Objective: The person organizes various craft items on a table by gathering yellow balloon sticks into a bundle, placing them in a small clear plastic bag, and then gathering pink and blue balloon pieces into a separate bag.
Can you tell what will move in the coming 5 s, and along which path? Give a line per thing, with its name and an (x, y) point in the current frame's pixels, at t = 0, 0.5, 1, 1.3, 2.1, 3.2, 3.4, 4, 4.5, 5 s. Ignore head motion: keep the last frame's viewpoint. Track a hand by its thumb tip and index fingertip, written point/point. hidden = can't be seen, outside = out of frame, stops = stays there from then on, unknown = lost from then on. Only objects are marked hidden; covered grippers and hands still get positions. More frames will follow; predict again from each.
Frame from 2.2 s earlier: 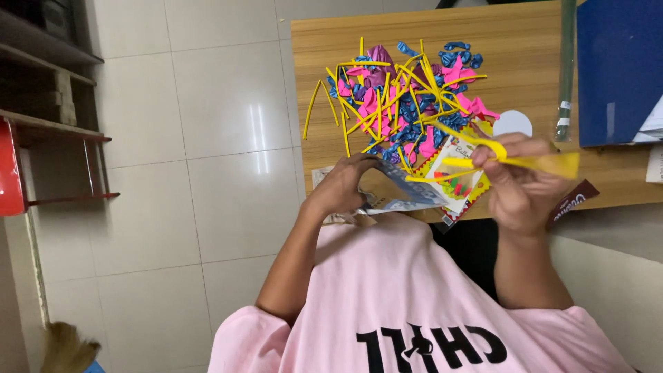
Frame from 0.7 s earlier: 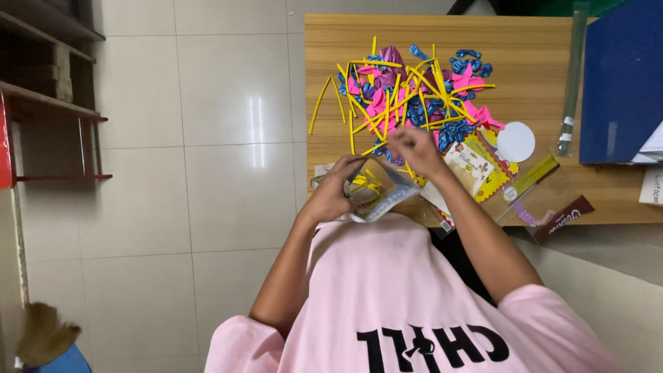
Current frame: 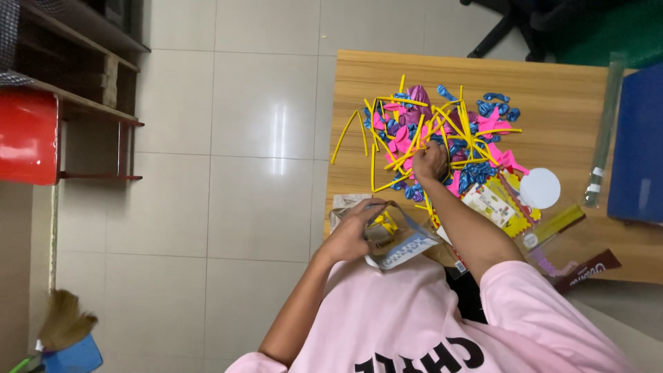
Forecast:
clear plastic zip bag: (398, 235) (400, 230) (394, 243) (395, 243) (392, 253) (397, 248) (389, 242) (384, 228) (391, 223) (384, 230)
bunch of long yellow balloons: (412, 153) (481, 206) (407, 223) hidden hidden hidden hidden hidden hidden hidden
long yellow balloon: (373, 173) (373, 173) (373, 173) (373, 173) (372, 179) (385, 222) hidden hidden hidden hidden
bunch of long yellow balloons: (347, 127) (347, 127) (347, 127) (347, 127) (347, 127) (347, 127) (347, 127) (347, 127) (381, 163) (371, 224)
left hand: (376, 248)/(385, 205) (375, 241)/(390, 197) (388, 258)/(403, 211) (382, 257)/(396, 211) (357, 256)/(380, 220) (371, 252)/(389, 212) (371, 245)/(384, 206) (363, 232)/(368, 190) (367, 228)/(375, 186) (374, 235)/(383, 191)
right hand: (421, 146)/(427, 143) (488, 210)/(493, 203) (392, 242)/(391, 232) (385, 251)/(383, 242) (389, 196)/(391, 184) (387, 245)/(389, 241) (383, 243)/(388, 238) (364, 154)/(374, 135) (418, 160)/(410, 156) (376, 224)/(378, 223)

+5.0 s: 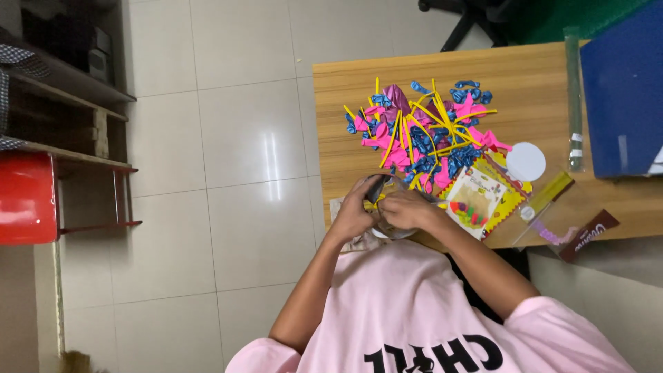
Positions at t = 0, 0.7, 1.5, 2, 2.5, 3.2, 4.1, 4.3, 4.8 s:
clear plastic zip bag: (390, 209) (395, 212) (407, 207) (412, 210) (420, 213) (410, 208) stops
bunch of long yellow balloons: (377, 205) (390, 204) (411, 197) (417, 194) (415, 187) (415, 207) hidden hidden hidden
long yellow balloon: hidden hidden hidden (414, 135) (414, 135) (414, 135) (414, 135) (421, 129) (483, 206)
left hand: (381, 215)/(382, 174) (373, 217)/(380, 177) (394, 218)/(392, 178) (393, 216)/(392, 177) (397, 223)/(401, 182) (387, 218)/(387, 180) (385, 222)/(382, 184) (388, 220)/(383, 181) (392, 223)/(389, 182)
right hand: (381, 209)/(382, 209) (411, 197)/(420, 189) (408, 204)/(402, 182) (419, 191)/(413, 185) (408, 186)/(407, 164) (421, 182)/(416, 176) (400, 150)/(405, 149) (411, 144)/(415, 144) (451, 210)/(448, 202)

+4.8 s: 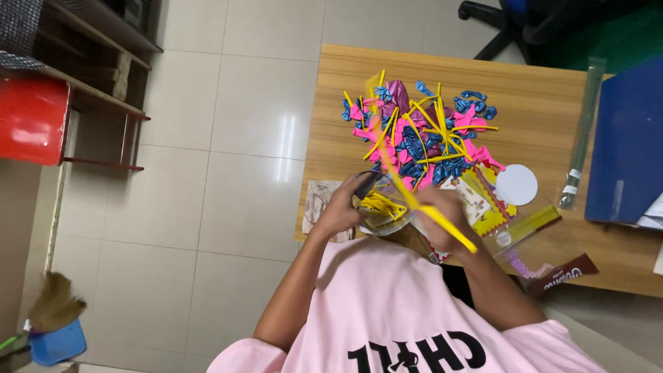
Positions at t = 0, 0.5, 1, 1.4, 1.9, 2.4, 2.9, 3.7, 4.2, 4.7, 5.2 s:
clear plastic zip bag: (383, 205) (386, 221) (384, 204) (385, 197) (389, 195) (389, 209) (386, 205) (382, 196) (386, 207) (393, 204) (393, 196)
long yellow balloon: (383, 137) (383, 137) (383, 137) (378, 126) (411, 107) (404, 209) hidden hidden hidden hidden hidden
bunch of long yellow balloons: hidden hidden hidden hidden hidden (445, 108) (445, 108) (453, 108) (378, 203) hidden hidden
left hand: (365, 215)/(370, 172) (378, 226)/(383, 182) (364, 211)/(366, 172) (360, 206)/(365, 168) (364, 206)/(367, 167) (371, 215)/(379, 175) (362, 211)/(369, 172) (357, 205)/(364, 166) (378, 214)/(388, 175) (366, 212)/(375, 173) (365, 205)/(371, 170)
right hand: (420, 211)/(419, 204) (374, 214)/(374, 204) (400, 140)/(404, 148) (385, 107)/(399, 98) (410, 114)/(415, 117) (401, 197)/(405, 191) (398, 173)/(399, 166) (467, 130)/(474, 119) (384, 211)/(385, 207) (434, 126)/(432, 120) (433, 127)/(436, 125)

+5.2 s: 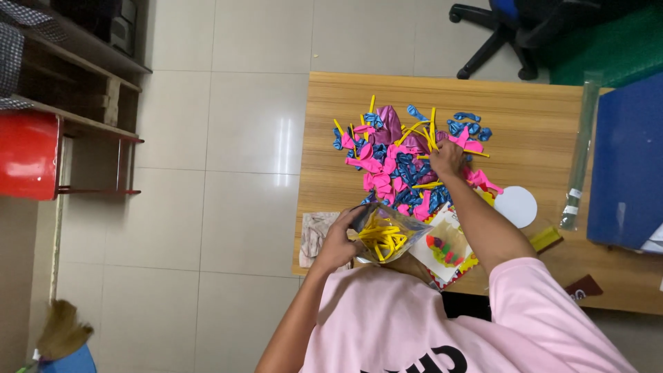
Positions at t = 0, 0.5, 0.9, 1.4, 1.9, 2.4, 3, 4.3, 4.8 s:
clear plastic zip bag: (387, 233) (385, 233) (385, 240) (376, 246) (379, 244) (388, 243) (388, 242) (383, 247) (380, 233)
bunch of long yellow balloons: (431, 137) (442, 158) (420, 285) (341, 297) (376, 236) hidden hidden hidden hidden
bunch of long yellow balloons: hidden hidden (409, 197) (409, 197) (409, 197) (425, 175) (439, 167) (380, 249) (371, 272)
left hand: (359, 244)/(364, 207) (359, 242)/(364, 204) (358, 247)/(365, 208) (356, 249)/(365, 209) (373, 253)/(374, 216) (360, 249)/(368, 212) (357, 252)/(367, 214) (373, 255)/(375, 214) (361, 242)/(362, 204)
right hand: (432, 149)/(435, 147) (451, 156)/(456, 152) (461, 245)/(462, 236) (390, 258)/(384, 246) (394, 226)/(390, 214) (449, 178)/(445, 170) (453, 170)/(455, 165) (372, 222)/(370, 216) (430, 208)/(436, 208)

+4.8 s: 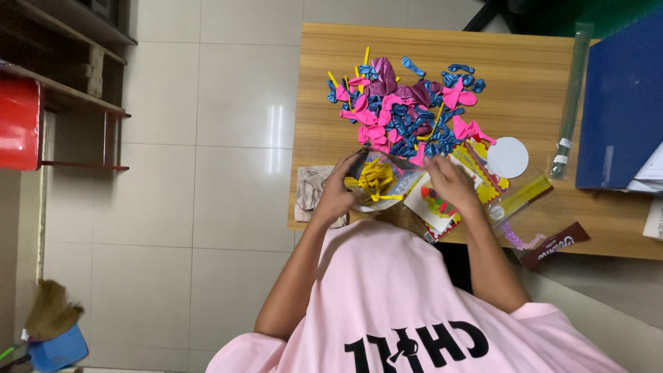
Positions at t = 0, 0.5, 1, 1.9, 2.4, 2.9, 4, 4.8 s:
clear plastic zip bag: (381, 181) (378, 183) (373, 184) (376, 179) (377, 181) (376, 176) (386, 206) (375, 189)
bunch of long yellow balloons: (385, 196) (387, 211) (384, 177) hidden hidden hidden hidden hidden
long yellow balloon: (348, 91) (348, 91) (348, 91) (345, 90) (378, 84) (385, 157) hidden hidden
bunch of long yellow balloons: (436, 121) (436, 121) (436, 121) (436, 121) (436, 121) (436, 121) (451, 141) (412, 174)
left hand: (363, 192)/(362, 153) (356, 193)/(356, 155) (358, 194)/(359, 157) (355, 196)/(351, 159) (353, 195)/(354, 157) (353, 188)/(357, 149) (360, 209)/(370, 172) (348, 206)/(352, 164)
right hand: (428, 158)/(432, 160) (398, 207)/(384, 203) (387, 194)/(388, 181) (339, 73)/(341, 68) (375, 70)/(378, 64) (466, 110)/(489, 109) (443, 159)/(448, 145) (413, 196)/(417, 189)

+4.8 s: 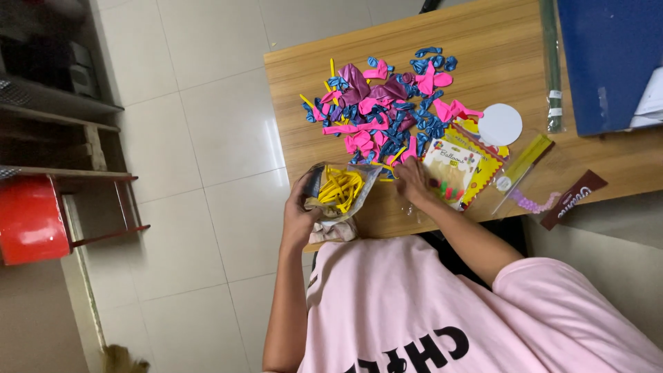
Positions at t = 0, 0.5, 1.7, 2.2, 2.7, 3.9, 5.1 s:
clear plastic zip bag: (342, 191) (343, 200) (345, 205) (343, 203) (341, 207) (347, 208) (340, 192)
bunch of long yellow balloons: (394, 161) (398, 161) (402, 165) (403, 166) (400, 166) (413, 240) hidden
left hand: (319, 213)/(315, 173) (316, 216)/(317, 177) (319, 219)/(320, 180) (318, 220)/(319, 180) (316, 219)/(318, 182) (322, 219)/(327, 182) (314, 210)/(316, 171)
right hand: (396, 183)/(397, 175) (408, 182)/(408, 181) (418, 153)/(423, 151) (403, 194)/(404, 187) (399, 180)/(398, 175) (371, 266)/(400, 252) (339, 90)/(343, 89)

